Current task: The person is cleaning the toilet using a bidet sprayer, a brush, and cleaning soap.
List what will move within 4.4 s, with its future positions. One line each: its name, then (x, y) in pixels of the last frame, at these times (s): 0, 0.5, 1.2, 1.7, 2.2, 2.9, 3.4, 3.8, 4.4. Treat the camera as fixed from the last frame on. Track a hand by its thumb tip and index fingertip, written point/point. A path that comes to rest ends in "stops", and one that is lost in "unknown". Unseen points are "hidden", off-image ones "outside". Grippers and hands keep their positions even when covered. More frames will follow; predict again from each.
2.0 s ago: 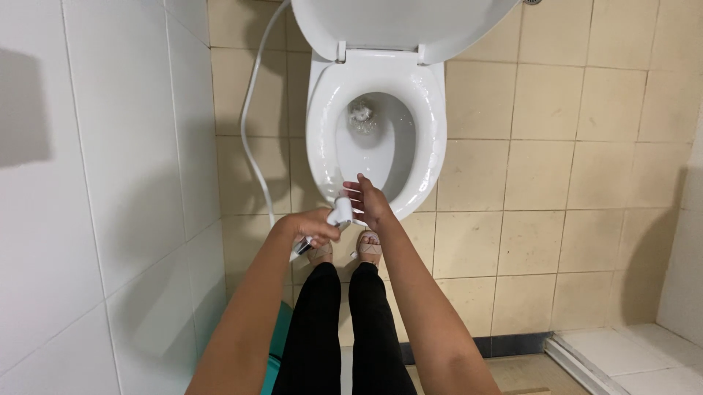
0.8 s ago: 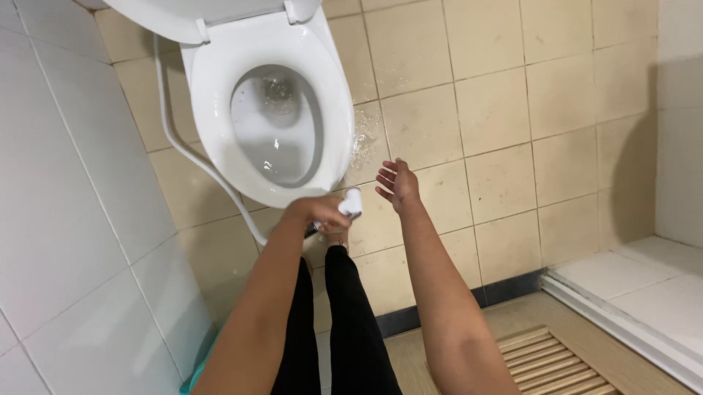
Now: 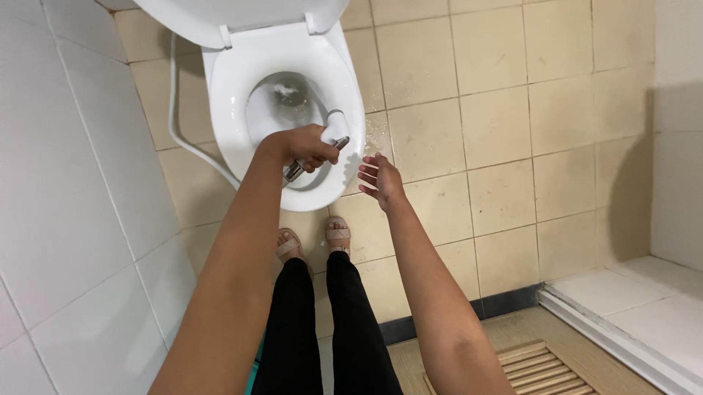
white bidet sprayer: (330, 136) (287, 158) (324, 194) (310, 207) (290, 191) (330, 218) (348, 200) (340, 181) (290, 167)
left hand: (334, 161)/(330, 154) (293, 180)/(289, 170) (325, 216)/(330, 208) (313, 229)/(311, 224) (296, 214)/(288, 207) (327, 238)/(328, 233) (347, 224)/(344, 214) (340, 205)/(339, 195) (294, 191)/(289, 184)
right hand: (379, 155)/(364, 161) (300, 135)/(298, 142) (336, 173)/(329, 181) (316, 187)/(315, 201) (293, 169)/(297, 191) (332, 195)/(334, 210) (352, 176)/(350, 191) (348, 155)/(346, 173) (296, 145)/(304, 167)

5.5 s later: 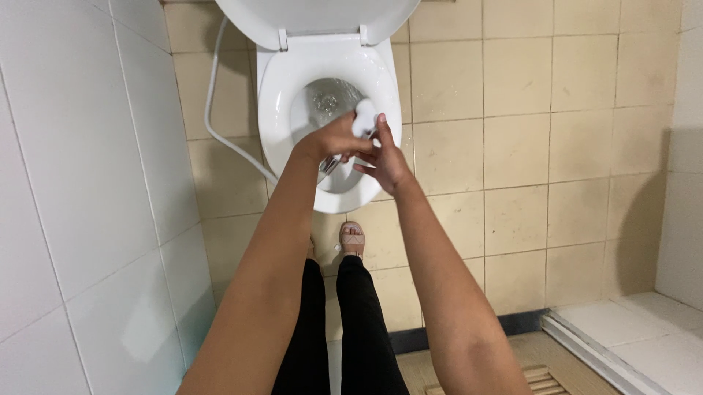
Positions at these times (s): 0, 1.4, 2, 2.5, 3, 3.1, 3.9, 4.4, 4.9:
white bidet sprayer: (360, 124) (381, 45) outside (330, 108) (387, 142) (382, 144) (260, 128) (242, 114) (228, 130)
white toilet lid: (319, 15) (319, 15) (319, 15) (319, 15) (319, 15) (319, 15) outside outside (337, 120)
left hand: (370, 147)/(361, 120) outside/(384, 69) outside/(360, 29) (318, 76)/(338, 103) (390, 111)/(387, 154) (381, 115)/(385, 153) (273, 126)/(275, 141) (264, 120)/(254, 122) (251, 138)/(245, 136)
right hand: (383, 117)/(364, 131) (398, 51)/(367, 50) (377, 4)/(344, 14) (338, 107)/(325, 115) (405, 140)/(377, 146) (397, 143)/(369, 150) unknown

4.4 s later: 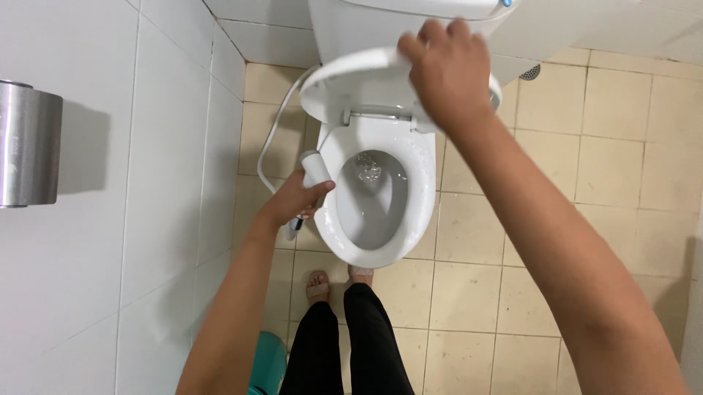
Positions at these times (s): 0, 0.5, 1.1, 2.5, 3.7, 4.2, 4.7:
white bidet sprayer: (314, 176) (301, 188) (358, 211) (406, 194) (387, 176) (412, 197) (402, 190)
white toilet lid: (384, 83) (394, 192) (386, 183) (384, 191) stops
blue toothbrush: (506, 2) (506, 2) (506, 2) (506, 2) (506, 2) (506, 2) outside
left hand: (333, 184)/(321, 182) (320, 199)/(311, 193) (376, 226)/(360, 229) (413, 226)/(402, 176) (393, 189)/(383, 175) (416, 213)/(397, 207) (410, 202)/(388, 197)
right hand: (426, 58)/(412, 49) (394, 256)/(384, 239) (371, 278)/(360, 254) (397, 199)/(390, 189) (402, 168)/(380, 176) (480, 27)/outside outside

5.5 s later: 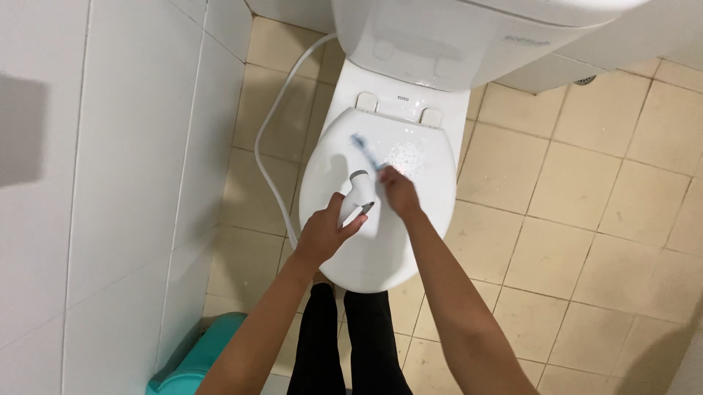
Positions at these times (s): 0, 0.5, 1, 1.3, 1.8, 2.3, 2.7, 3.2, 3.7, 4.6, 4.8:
white bidet sprayer: (357, 195) (345, 163) outside outside outside outside outside outside outside outside hidden
blue toothbrush: (372, 160) (374, 156) (401, 169) (405, 178) (406, 187) (299, 45) (254, 5) (247, 5) (275, 17) (509, 214) (592, 289)
left hand: (367, 219)/(346, 205) (361, 200)/(340, 175) outside outside outside outside outside outside outside (469, 202)/(470, 176) (582, 284)/(539, 265)
right hand: (397, 177)/(390, 175) (381, 176)/(380, 175) (403, 182)/(395, 191) (406, 193)/(395, 204) (405, 202)/(394, 213) (313, 68)/(318, 65) (272, 17)/(275, 17) (261, 14)/(264, 13) (294, 30)/(299, 26) (519, 234)/(516, 231) (591, 310)/(585, 305)

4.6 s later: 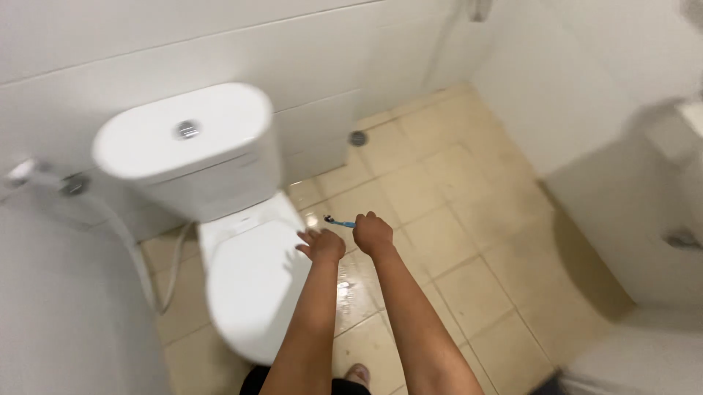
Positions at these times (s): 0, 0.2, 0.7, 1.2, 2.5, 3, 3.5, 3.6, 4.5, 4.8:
blue toothbrush: (346, 224) (406, 213) (523, 203) (687, 199) outside (687, 155) (409, 191) (375, 226) (332, 302) (333, 317)
white pump soap bottle: hidden hidden outside hidden outside outside (546, 188) (488, 233) (295, 298) (292, 320)
left hand: (332, 238)/(323, 227) (404, 214)/(393, 226) (522, 200)/(519, 213) (700, 198)/(693, 216) outside (698, 152)/(698, 162) (414, 183)/(418, 181) (377, 215)/(381, 214) (322, 298)/(322, 282) (322, 314)/(319, 293)
right hand: (359, 226)/(361, 226) (418, 220)/(419, 220) (548, 223)/(547, 220) outside outside outside (499, 127)/(514, 88) (424, 172)/(435, 134) (265, 287)/(247, 270) (262, 315)/(242, 303)

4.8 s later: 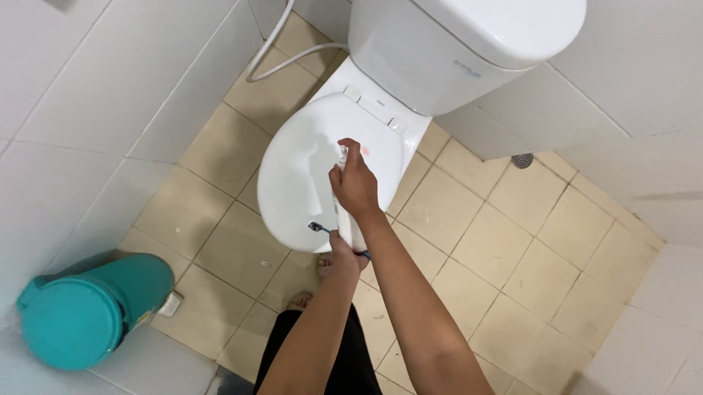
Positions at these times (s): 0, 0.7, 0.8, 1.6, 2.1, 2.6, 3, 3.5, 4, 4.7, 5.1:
blue toothbrush: (339, 240) (351, 206) (352, 198) (369, 193) (499, 173) outside outside outside outside (633, 235) (343, 125)
white pump soap bottle: (347, 208) (377, 176) (382, 174) (404, 168) (553, 229) outside outside outside outside hidden hidden
left hand: (340, 227)/(358, 216) (348, 197)/(366, 186) (350, 188)/(367, 181) (365, 179)/(382, 176) (505, 187)/(489, 188) outside outside outside outside (630, 233)/(630, 242) (344, 131)/(356, 131)
right hand: (336, 169)/(345, 141) (382, 118)/(383, 116) (402, 97)/(385, 124) (417, 121)/(418, 123) (591, 217)/(606, 215) outside outside outside outside (661, 285)/outside (347, 154)/(348, 151)

